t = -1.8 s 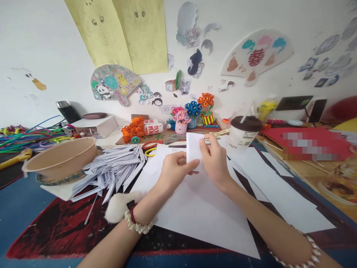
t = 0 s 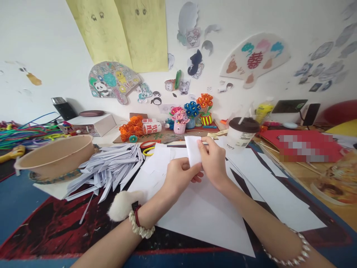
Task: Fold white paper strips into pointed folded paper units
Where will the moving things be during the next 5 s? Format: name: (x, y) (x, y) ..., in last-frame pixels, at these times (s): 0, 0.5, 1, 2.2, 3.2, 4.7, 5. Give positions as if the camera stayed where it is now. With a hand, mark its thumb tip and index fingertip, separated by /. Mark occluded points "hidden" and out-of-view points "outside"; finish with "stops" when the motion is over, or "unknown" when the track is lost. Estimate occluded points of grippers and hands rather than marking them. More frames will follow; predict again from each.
small folded white paper: (194, 153) (195, 152) (190, 156) (186, 156) (186, 159) (187, 150) (185, 152)
left hand: (202, 165)/(196, 173) (204, 161)/(197, 172) (199, 154)/(197, 163) (191, 151)/(187, 161) (187, 148)/(186, 150) (189, 152)/(182, 163) (186, 149)/(180, 159)
right hand: (200, 141)/(198, 146) (201, 141)/(197, 144) (194, 144)/(192, 148) (187, 160)/(193, 163) (186, 157)/(191, 165) (188, 147)/(193, 158) (186, 149)/(192, 160)

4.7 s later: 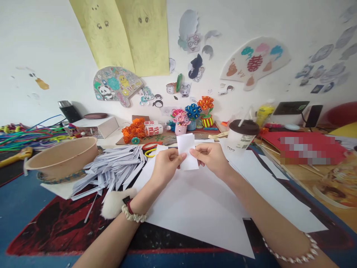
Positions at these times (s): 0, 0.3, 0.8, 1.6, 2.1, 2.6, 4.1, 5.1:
small folded white paper: (187, 152) (186, 153) (185, 156) (183, 163) (185, 170) (186, 174) (187, 166) (190, 160)
left hand: (189, 154)/(183, 164) (186, 151)/(181, 160) (182, 147)/(177, 157) (174, 144)/(172, 156) (183, 153)/(182, 161) (187, 157)/(187, 163) (181, 155)/(177, 163) (186, 150)/(186, 152)
right hand: (189, 149)/(194, 159) (187, 151)/(193, 162) (185, 154)/(191, 164) (183, 159)/(194, 170) (188, 150)/(188, 154) (187, 153)/(189, 156) (197, 164)/(205, 169) (188, 150)/(188, 153)

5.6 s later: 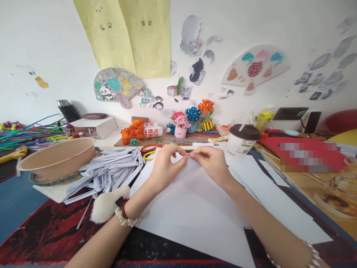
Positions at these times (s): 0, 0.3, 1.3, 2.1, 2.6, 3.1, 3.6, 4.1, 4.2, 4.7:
small folded white paper: (189, 166) (192, 166) (207, 152) (194, 166) (198, 161) (205, 151) (193, 165) (195, 163) (196, 162) (202, 157)
left hand: (185, 157)/(186, 158) (185, 157)/(186, 158) (177, 151)/(178, 153) (183, 157)/(185, 158) (183, 157)/(184, 159) (177, 152)/(177, 154) (184, 159)/(186, 160) (183, 160)/(184, 161) (183, 159)/(184, 161) (181, 158)/(182, 159)
right hand: (190, 154)/(189, 158) (193, 152)/(192, 155) (214, 139)/(213, 142) (195, 151)/(194, 154) (203, 145)/(201, 149) (214, 139)/(213, 142) (198, 150)/(196, 154) (202, 147)/(199, 151) (203, 146)/(201, 149) (212, 141)/(210, 143)

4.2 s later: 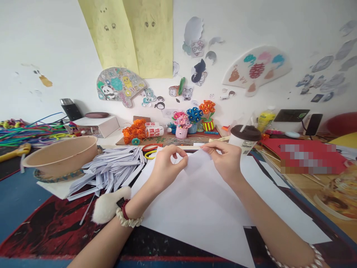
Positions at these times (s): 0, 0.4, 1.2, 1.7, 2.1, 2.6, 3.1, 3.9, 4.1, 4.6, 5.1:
small folded white paper: (197, 162) (203, 156) (183, 158) (190, 159) (192, 162) (192, 163) (192, 162) (193, 162) (194, 162) (199, 157) (203, 153)
right hand: (205, 146)/(202, 148) (213, 141)/(211, 143) (190, 155)/(189, 149) (193, 151)/(194, 152) (192, 156)/(195, 157) (190, 157)/(193, 158) (190, 157)/(193, 159) (192, 155)/(195, 157) (192, 154)/(195, 157) (198, 149)/(202, 152) (205, 144)/(210, 148)

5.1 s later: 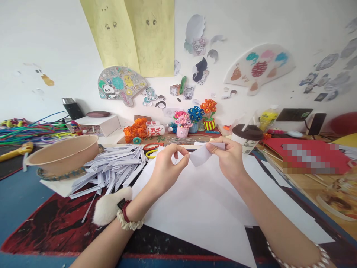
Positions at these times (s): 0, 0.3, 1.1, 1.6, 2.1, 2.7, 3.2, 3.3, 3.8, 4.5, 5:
small folded white paper: (205, 153) (204, 152) (201, 156) (207, 150) (201, 153) (202, 152) (202, 153) (202, 153) (214, 145) (202, 153) (216, 143)
right hand: (207, 143)/(212, 147) (206, 144)/(211, 147) (200, 148)/(204, 151) (207, 143)/(213, 147) (202, 145)/(198, 141) (190, 153)/(193, 152) (188, 153)/(192, 154) (189, 153)/(192, 153) (200, 144)/(207, 147) (189, 154)/(192, 155) (202, 144)/(209, 146)

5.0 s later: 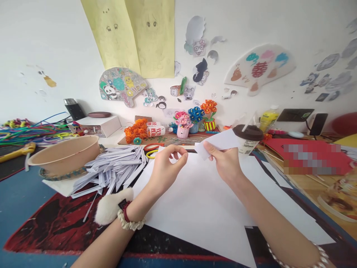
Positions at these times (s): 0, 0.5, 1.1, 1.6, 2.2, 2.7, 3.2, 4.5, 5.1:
small folded white paper: (216, 144) (203, 153) (204, 151) (205, 152) (218, 144) (210, 159) (209, 158) (198, 148) (200, 151)
left hand: (186, 154)/(186, 158) (186, 154)/(187, 157) (185, 153)/(185, 156) (187, 153)/(187, 156) (185, 154)/(186, 157) (189, 155)/(189, 157) (191, 158)/(193, 159) (185, 155)/(186, 157) (185, 152)/(185, 154)
right hand: (201, 144)/(209, 147) (189, 153)/(193, 154) (193, 151)/(197, 153) (193, 151)/(197, 152) (206, 143)/(210, 149) (200, 153)/(210, 174) (197, 154)/(211, 176) (197, 147)/(197, 150) (188, 155)/(191, 156)

